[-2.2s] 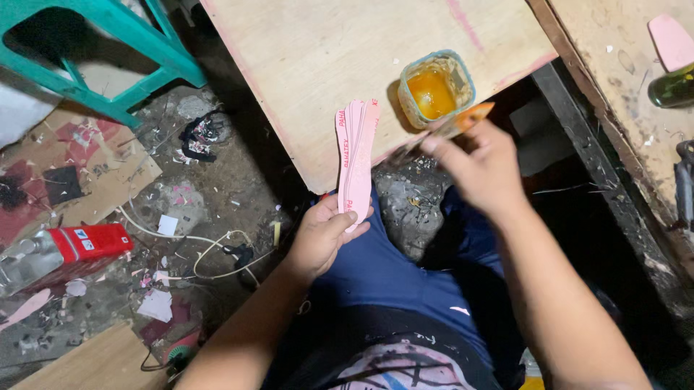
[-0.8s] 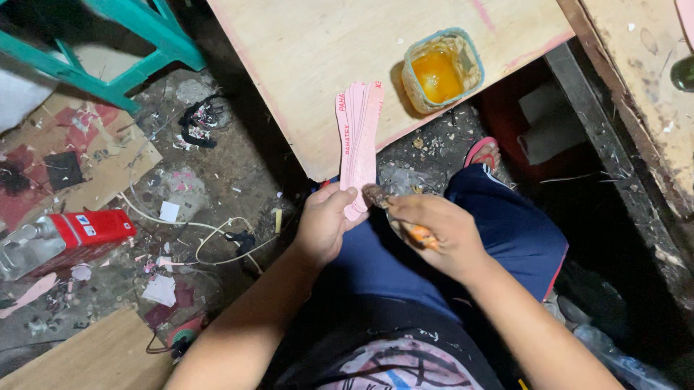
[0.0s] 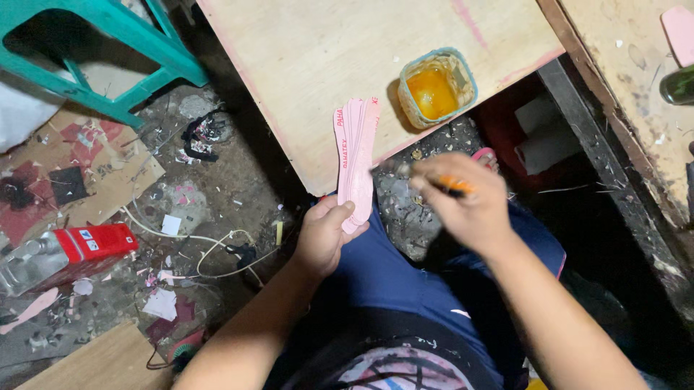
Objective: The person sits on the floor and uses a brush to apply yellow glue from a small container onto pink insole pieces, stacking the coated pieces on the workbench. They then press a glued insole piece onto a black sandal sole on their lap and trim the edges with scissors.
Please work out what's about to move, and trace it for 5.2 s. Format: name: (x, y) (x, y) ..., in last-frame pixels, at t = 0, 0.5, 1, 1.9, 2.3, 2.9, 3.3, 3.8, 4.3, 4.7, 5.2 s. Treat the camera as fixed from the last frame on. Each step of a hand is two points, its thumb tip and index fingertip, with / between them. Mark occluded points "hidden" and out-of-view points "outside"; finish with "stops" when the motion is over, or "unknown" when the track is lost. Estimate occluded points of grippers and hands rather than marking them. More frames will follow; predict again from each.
orange-handled glue brush: (432, 179) (486, 69) (411, 161) (394, 247) (465, 225) (457, 223) (440, 204) (409, 198) (398, 206) stops
stack of pink insole pieces: (356, 164) (353, 164) (355, 165) (354, 165) (337, 129) (300, 31) (296, 83) (352, 162) (357, 168) stops
left hand: (349, 205)/(358, 195) (349, 206)/(357, 192) (354, 207)/(363, 193) (352, 205)/(361, 192) (337, 176)/(331, 156) (291, 92)/(285, 78) (310, 116)/(305, 102) (364, 204)/(365, 184) (363, 200)/(374, 193) (362, 199)/(371, 189) (368, 200)/(371, 190)
right hand: (420, 187)/(421, 176) (470, 80)/(480, 66) (400, 168)/(402, 161) (393, 253)/(387, 237) (455, 235)/(455, 222) (450, 232)/(451, 220) (428, 214)/(421, 196) (384, 202)/(387, 184) (374, 222)/(383, 195) (380, 216)/(389, 186) (385, 218)/(389, 193)

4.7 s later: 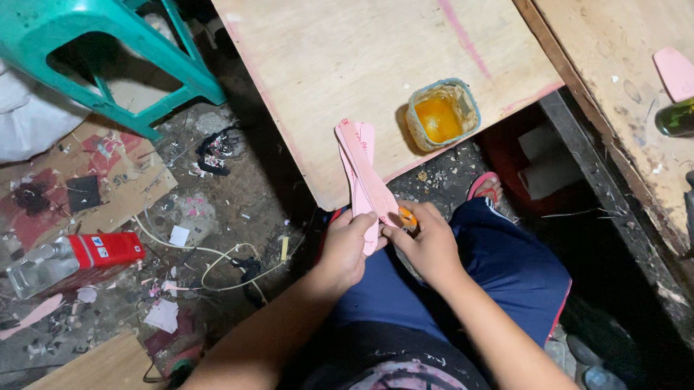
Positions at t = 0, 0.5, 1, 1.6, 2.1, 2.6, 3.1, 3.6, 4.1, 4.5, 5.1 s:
orange-handled glue brush: (407, 221) (408, 223) (412, 223) (404, 168) (337, 110) (399, 232) (461, 259) (454, 241) (525, 124) (469, 110) (510, 168)
stack of pink insole pieces: (363, 184) (364, 186) (364, 185) (294, 207) (283, 211) (321, 192) (393, 248) (409, 278) (379, 240) (369, 228) (372, 228)
pink insole piece: hidden hidden (363, 180) (349, 121) (298, 62) stops
left hand: (371, 214)/(380, 206) (377, 216)/(380, 206) (380, 220)/(380, 209) (315, 244)/(314, 233) (304, 250)/(304, 238) (331, 243)/(332, 225) (385, 301)/(397, 283) (414, 291)/(420, 289) (367, 223)/(399, 234) (353, 222)/(379, 228) (355, 223)/(386, 212)
right hand: (388, 232)/(397, 202) (393, 233)/(397, 209) (401, 230)/(403, 209) (380, 166)/(377, 159) (321, 116)/(320, 101) (363, 231)/(355, 223) (426, 254)/(421, 230) (425, 246)/(427, 204) (522, 131)/(517, 113) (467, 119)/(466, 102) (499, 174)/(496, 157)

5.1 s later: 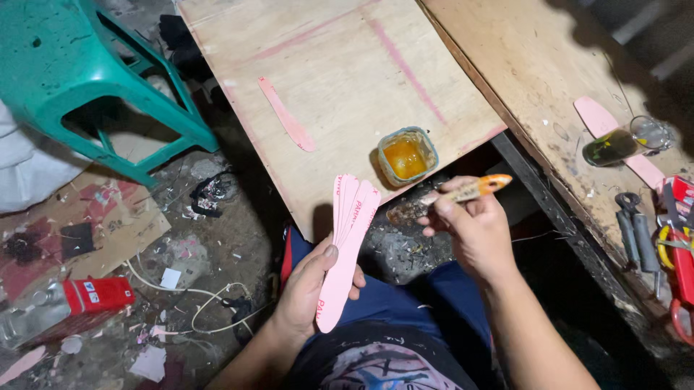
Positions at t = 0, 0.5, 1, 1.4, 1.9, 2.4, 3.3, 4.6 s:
orange-handled glue brush: (451, 196) (444, 252) (473, 234) (412, 281) (426, 226) (419, 151) (410, 234) (399, 325)
stack of pink insole pieces: (346, 251) (353, 273) (344, 270) (352, 262) (348, 254) (327, 247) (352, 237) (314, 220)
left hand: (331, 247)/(358, 237) (339, 277)/(372, 256) (321, 266)/(357, 240) (355, 301)/(372, 236) (347, 293)/(362, 245) (336, 281)/(339, 238) (354, 284)/(365, 243) (321, 242)/(331, 222)
right hand: (443, 202)/(441, 188) (413, 249)/(417, 237) (438, 236)/(446, 217) (391, 281)/(395, 269) (402, 232)/(406, 221) (414, 157)/(416, 146) (391, 247)/(389, 232) (383, 323)/(376, 310)

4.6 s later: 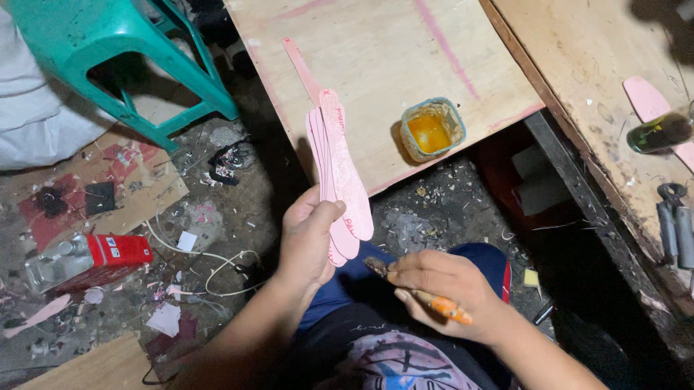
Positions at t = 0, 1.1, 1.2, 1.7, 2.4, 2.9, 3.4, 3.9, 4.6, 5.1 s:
orange-handled glue brush: (420, 292) (474, 226) (473, 234) (484, 257) (459, 114) (493, 116) (454, 228) (484, 227) (446, 250) (452, 119)
stack of pink insole pieces: (336, 182) (331, 158) (322, 123) (312, 68) (326, 147) (343, 191) (382, 223) (380, 235) (383, 229) (363, 208)
pink insole piece: (345, 167) (347, 148) (336, 115) (329, 62) (329, 70) stops
left hand: (342, 204)/(354, 186) (344, 171)/(343, 157) (342, 135)/(333, 123) (334, 85)/(311, 82) (313, 138)/(339, 141) (339, 188)/(355, 162) (379, 235)/(398, 192) (369, 244)/(397, 209) (371, 264)/(397, 199) (359, 235)/(374, 185)
right hand: (402, 290)/(396, 276) (452, 230)/(452, 220) (455, 240)/(455, 229) (464, 260)/(465, 247) (453, 120)/(457, 109) (481, 125)/(490, 108) (435, 228)/(441, 215) (459, 220)/(466, 209) (427, 241)/(434, 233) (445, 132)/(448, 122)

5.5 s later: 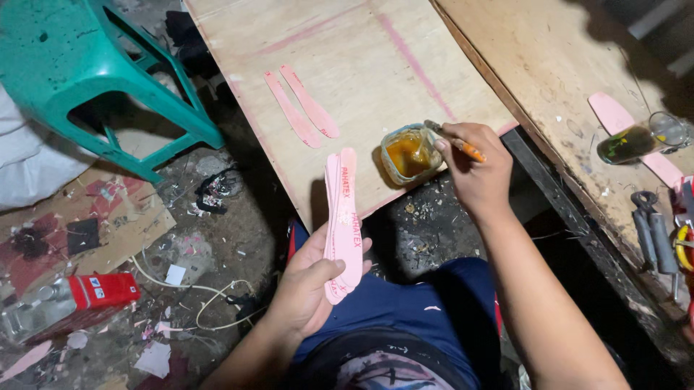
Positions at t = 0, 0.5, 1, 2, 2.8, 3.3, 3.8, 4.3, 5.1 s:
orange-handled glue brush: (454, 142) (431, 232) (409, 291) (438, 287) (466, 219) (471, 240) (423, 239) (398, 138) (367, 113)
stack of pink insole pieces: (343, 224) (371, 226) (358, 219) (356, 209) (381, 241) (338, 181) (338, 188) (302, 224) (281, 247)
pink insole piece: hidden hidden hidden hidden hidden (357, 174) (369, 176) (337, 97) (317, 89)
left hand: (342, 267)/(348, 218) (368, 276)/(382, 225) (354, 255)/(365, 219) (348, 249)/(358, 213) (356, 282)/(377, 250) (343, 212)/(338, 172) (368, 220)/(360, 182) (317, 249)/(318, 219) (292, 278)/(293, 239)
right hand: (440, 146)/(449, 133) (412, 242)/(412, 228) (396, 307)/(394, 293) (406, 299)/(408, 284) (443, 224)/(448, 210) (453, 244)/(453, 233) (397, 245)/(398, 245) (377, 132)/(375, 136) (352, 105)/(348, 113)

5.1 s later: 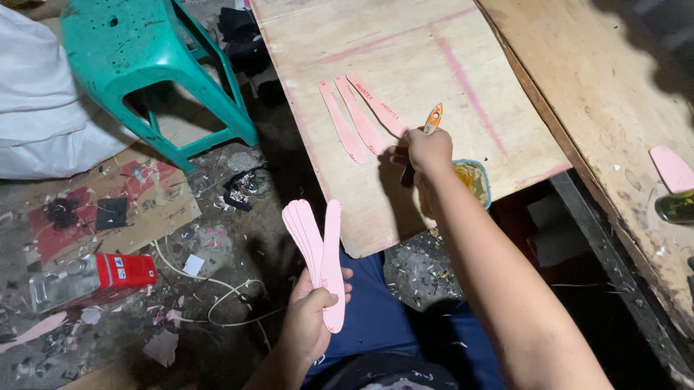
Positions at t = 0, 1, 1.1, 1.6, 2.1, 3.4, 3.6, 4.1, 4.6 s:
orange-handled glue brush: (424, 139) (482, 184) (497, 178) (501, 283) (522, 286) (489, 280) (486, 284) (443, 343) (487, 281)
stack of pink insole pieces: (323, 262) (362, 295) (361, 294) (393, 298) (402, 304) (405, 284) (405, 286) (390, 268) (406, 280)
left hand: (332, 297)/(335, 256) (350, 290)/(371, 260) (353, 289)/(370, 258) (384, 316)/(402, 263) (391, 329)/(413, 268) (399, 316)/(414, 254) (403, 324)/(420, 253) (361, 278)/(394, 239) (395, 311)/(417, 253)
right hand: (410, 129)/(404, 136) (469, 184)/(478, 184) (486, 177)/(490, 173) (478, 287)/(483, 267) (488, 277)/(492, 266) (463, 283)/(467, 268) (461, 285)/(463, 270) (423, 358)/(421, 345) (459, 285)/(463, 270)

